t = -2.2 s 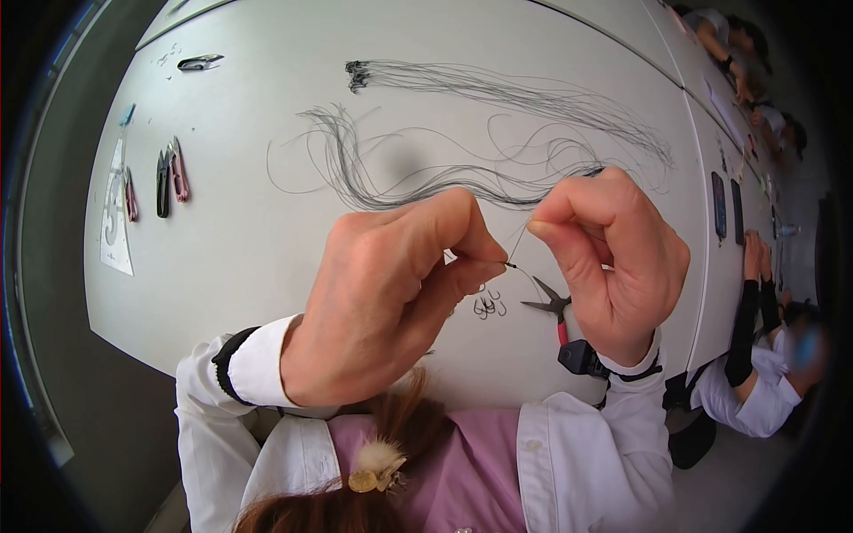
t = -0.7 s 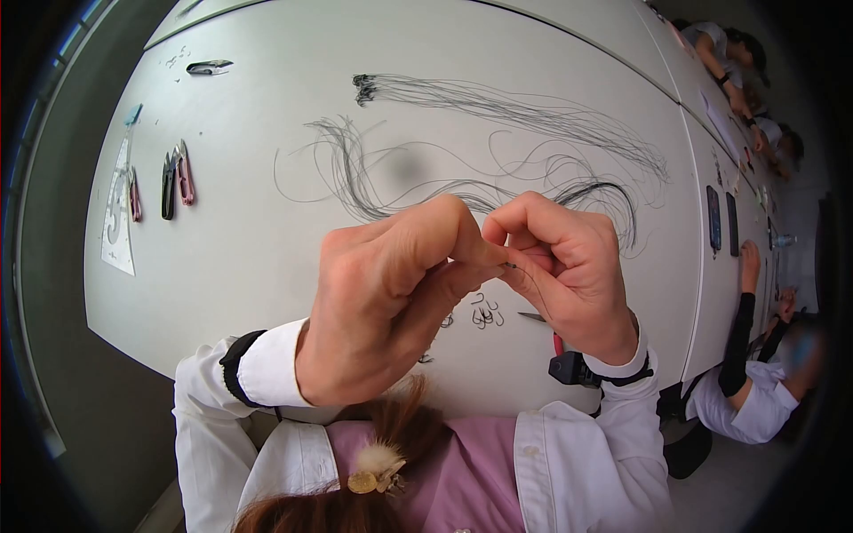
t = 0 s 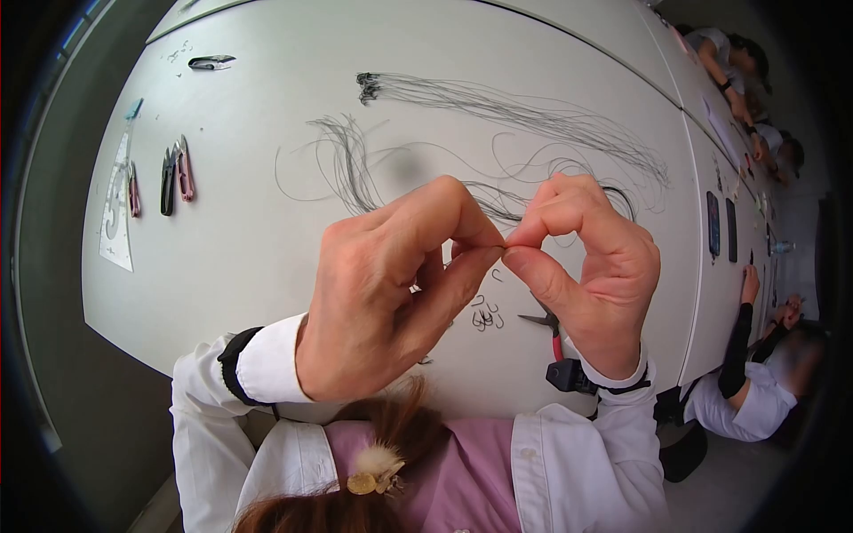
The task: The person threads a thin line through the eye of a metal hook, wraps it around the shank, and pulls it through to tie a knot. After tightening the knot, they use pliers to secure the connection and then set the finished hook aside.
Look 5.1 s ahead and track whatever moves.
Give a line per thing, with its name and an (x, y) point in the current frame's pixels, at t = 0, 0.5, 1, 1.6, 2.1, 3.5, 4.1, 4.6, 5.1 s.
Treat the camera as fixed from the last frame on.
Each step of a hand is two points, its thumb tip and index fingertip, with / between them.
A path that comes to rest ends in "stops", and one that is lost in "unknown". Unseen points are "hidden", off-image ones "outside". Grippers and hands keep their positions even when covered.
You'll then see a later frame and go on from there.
small dark fishing hook: (504, 247) (500, 255) (486, 229) (482, 225) (470, 216) (502, 264) (501, 264) (492, 261) (491, 270)
thin dark fishing line: (508, 248) (502, 255) (504, 230) (484, 246) (494, 224) (512, 275) (495, 281) (488, 280) (486, 289)
left hand: (466, 248)/(472, 245) (470, 260)/(462, 260) (470, 238)/(452, 243) (466, 236)/(455, 241) (453, 228)/(440, 233) (465, 277)/(464, 275) (460, 276)/(467, 272) (469, 273)/(452, 272) (473, 285)/(451, 283)
right hand: (506, 258)/(523, 244) (516, 257)/(527, 247) (468, 305)/(465, 189) (492, 266)/(496, 261) (508, 251)/(507, 249) (539, 287)/(544, 274) (559, 345)/(528, 290) (544, 342)/(522, 294) (538, 343)/(518, 306)

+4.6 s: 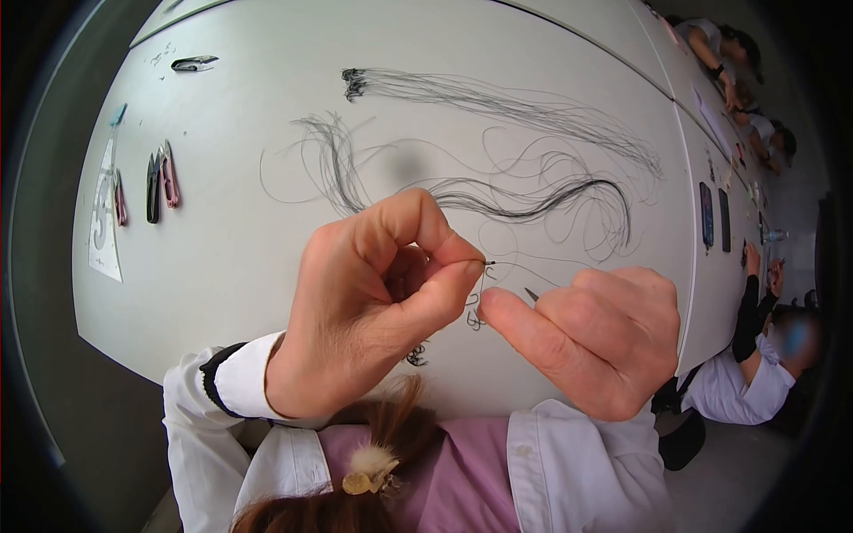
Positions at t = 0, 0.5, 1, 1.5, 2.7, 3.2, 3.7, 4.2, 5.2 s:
small dark fishing hook: (486, 263) (486, 273) (493, 270) (495, 271) (509, 290) (509, 298) (487, 256) (481, 256) (481, 247)
thin dark fishing line: (482, 282) (481, 292) (484, 286) (487, 286) (511, 280) (512, 283) (495, 256) (475, 272) (490, 249)
left hand: (463, 276)/(445, 275) (467, 288)/(444, 287) (452, 282)/(453, 281) (452, 285)/(459, 282) (463, 296)/(461, 296) (466, 305)/(464, 305) (455, 269)/(450, 272) (438, 258)/(437, 268) (460, 259)/(440, 265)
right hand: (542, 345)/(519, 297) (536, 345)/(516, 310) (541, 342)/(522, 301) (544, 345)/(522, 301) (539, 272)/(543, 264) (539, 274)/(546, 264) (474, 271)/(485, 261) (512, 308)/(492, 280) (493, 256)/(496, 243)

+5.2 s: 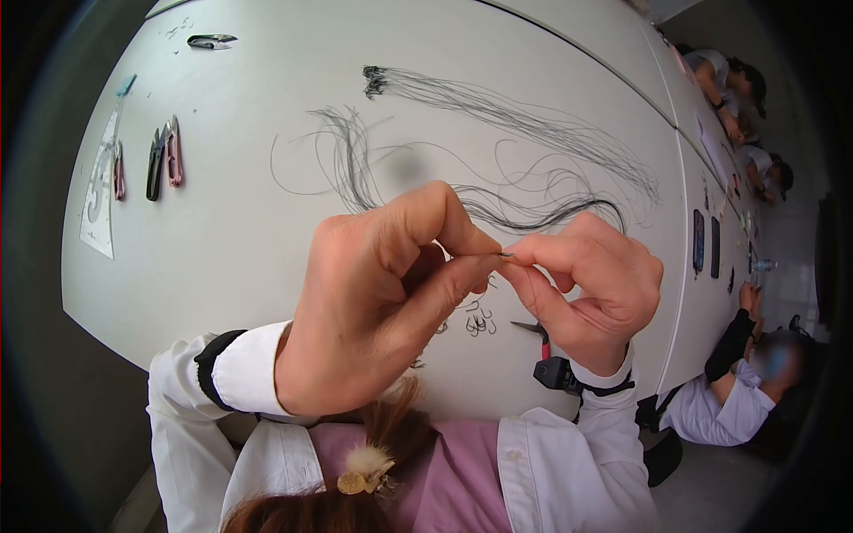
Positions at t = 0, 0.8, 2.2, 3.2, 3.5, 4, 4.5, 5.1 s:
small dark fishing hook: (505, 255) (498, 255) (507, 261) (506, 259) (510, 270) (512, 288) stops
thin dark fishing line: (510, 257) (490, 270) (516, 268) (502, 270) (507, 282) (516, 290) (518, 282) (514, 282)
left hand: (484, 264)/(464, 268) (467, 249)/(465, 263) (479, 265)/(468, 276) (473, 259)/(467, 272) (484, 270)/(458, 288) (487, 280)/(468, 295) (497, 285)/(469, 299) (490, 290)/(472, 302)
right hand: (509, 264)/(516, 252) (530, 284)/(511, 271) (501, 266)/(507, 253) (512, 273)/(515, 264) (510, 291)/(517, 281) (530, 287)/(536, 282) (532, 270)/(540, 267) (521, 271)/(530, 266)

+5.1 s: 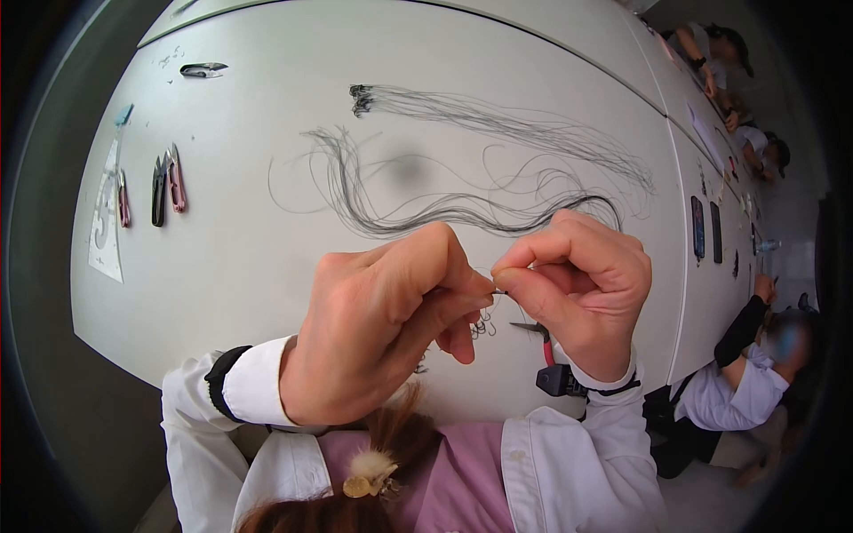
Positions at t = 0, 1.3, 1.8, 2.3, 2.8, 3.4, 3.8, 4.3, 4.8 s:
small dark fishing hook: (497, 292) (492, 267) (488, 268) (461, 222) (353, 116) (362, 127) (429, 164) (487, 246) (490, 261)
thin dark fishing line: (494, 282) (495, 268) (491, 268) (463, 252) (350, 282) (290, 294) (456, 178) (433, 243) (484, 262)
left hand: (471, 292)/(455, 303) (461, 272)/(460, 266) (480, 289)/(461, 271) (450, 227)/(436, 233) (341, 110)/(343, 122) (358, 118)/(361, 126) (418, 170)/(405, 159) (442, 253)/(445, 244) (463, 275)/(458, 259)
right hand: (503, 272)/(510, 266) (503, 272)/(513, 260) (505, 268)/(516, 259) (485, 276)/(489, 271) (426, 444)/(408, 431) (355, 480)/(260, 449) (404, 426)/(387, 417) (509, 268)/(514, 245) (510, 264)/(514, 258)

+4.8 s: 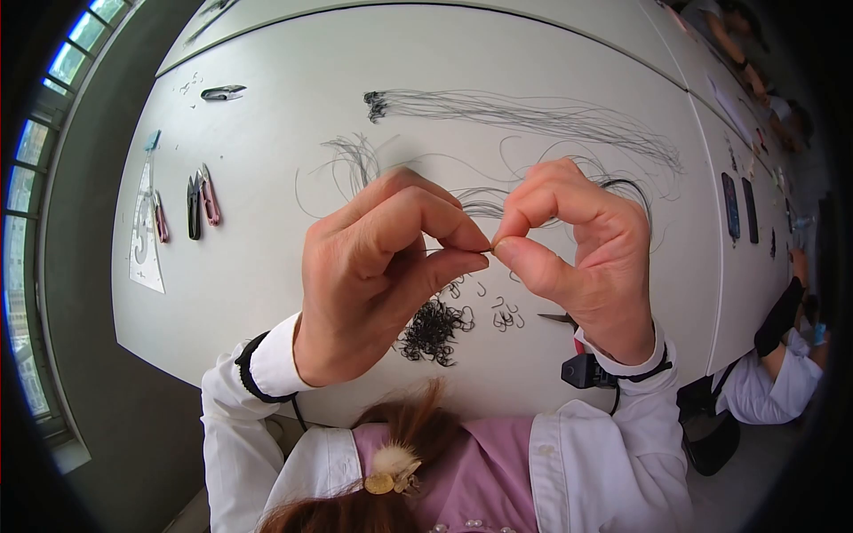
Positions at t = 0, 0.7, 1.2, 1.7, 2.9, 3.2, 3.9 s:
small dark fishing hook: (490, 251) (483, 251) (486, 272) (489, 291) (475, 293) (472, 292) (470, 283)
thin dark fishing line: (485, 252) (487, 254) (488, 271) (505, 272) (481, 296) (481, 293) (475, 286)
red-handled needle-nose pliers: (570, 321) (570, 321) (570, 321) (570, 321) (579, 289) (573, 287) (566, 288)
left hand: (467, 266)/(457, 251) (467, 257)/(450, 253) (464, 278)/(456, 273) (465, 296)/(461, 296) (458, 313)/(438, 299) (459, 314)/(439, 299) (449, 290)/(431, 289)
right hand: (511, 252)/(514, 246) (499, 259)/(508, 253) (503, 271)/(513, 263) (532, 259)/(541, 250) (595, 293)/(613, 240) (589, 286)/(610, 240) (584, 290)/(600, 248)

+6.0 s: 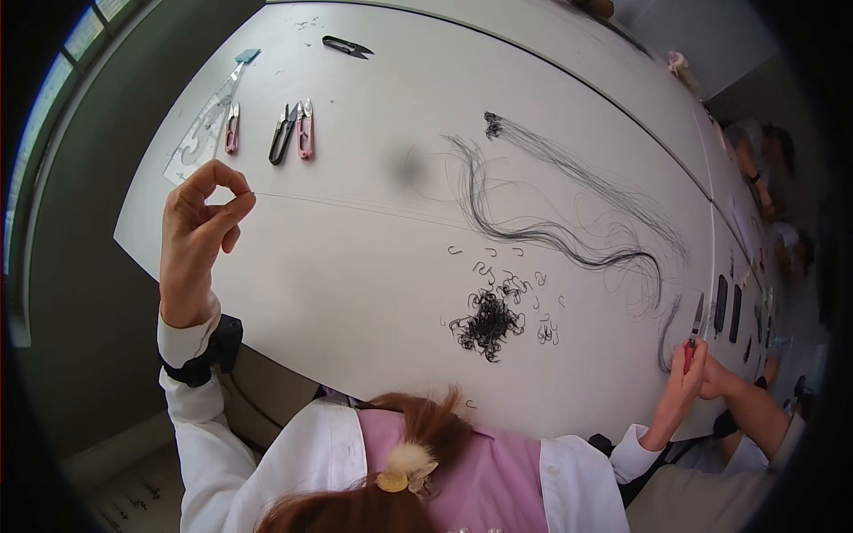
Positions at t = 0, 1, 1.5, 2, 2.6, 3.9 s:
small dark fishing hook: (252, 193) (372, 379) (344, 347) (304, 364) (457, 382) (639, 267)
thin dark fishing line: (413, 219) (431, 332) (414, 334) (397, 335) (470, 395) (624, 284)
red-handled needle-nose pliers: (694, 333) (571, 384) (611, 380) (617, 348) (604, 309) (678, 287)
left hand: (252, 195)/(240, 201) (362, 382)/(350, 385) (341, 352)/(328, 356) (309, 367)/(290, 360) (449, 381)/(428, 380) (618, 263)/(624, 254)
right hand: (645, 356)/(646, 337) (565, 403)/(588, 383) (590, 397)/(624, 377) (609, 365)/(628, 351) (590, 331)/(618, 304) (658, 318)/(666, 226)

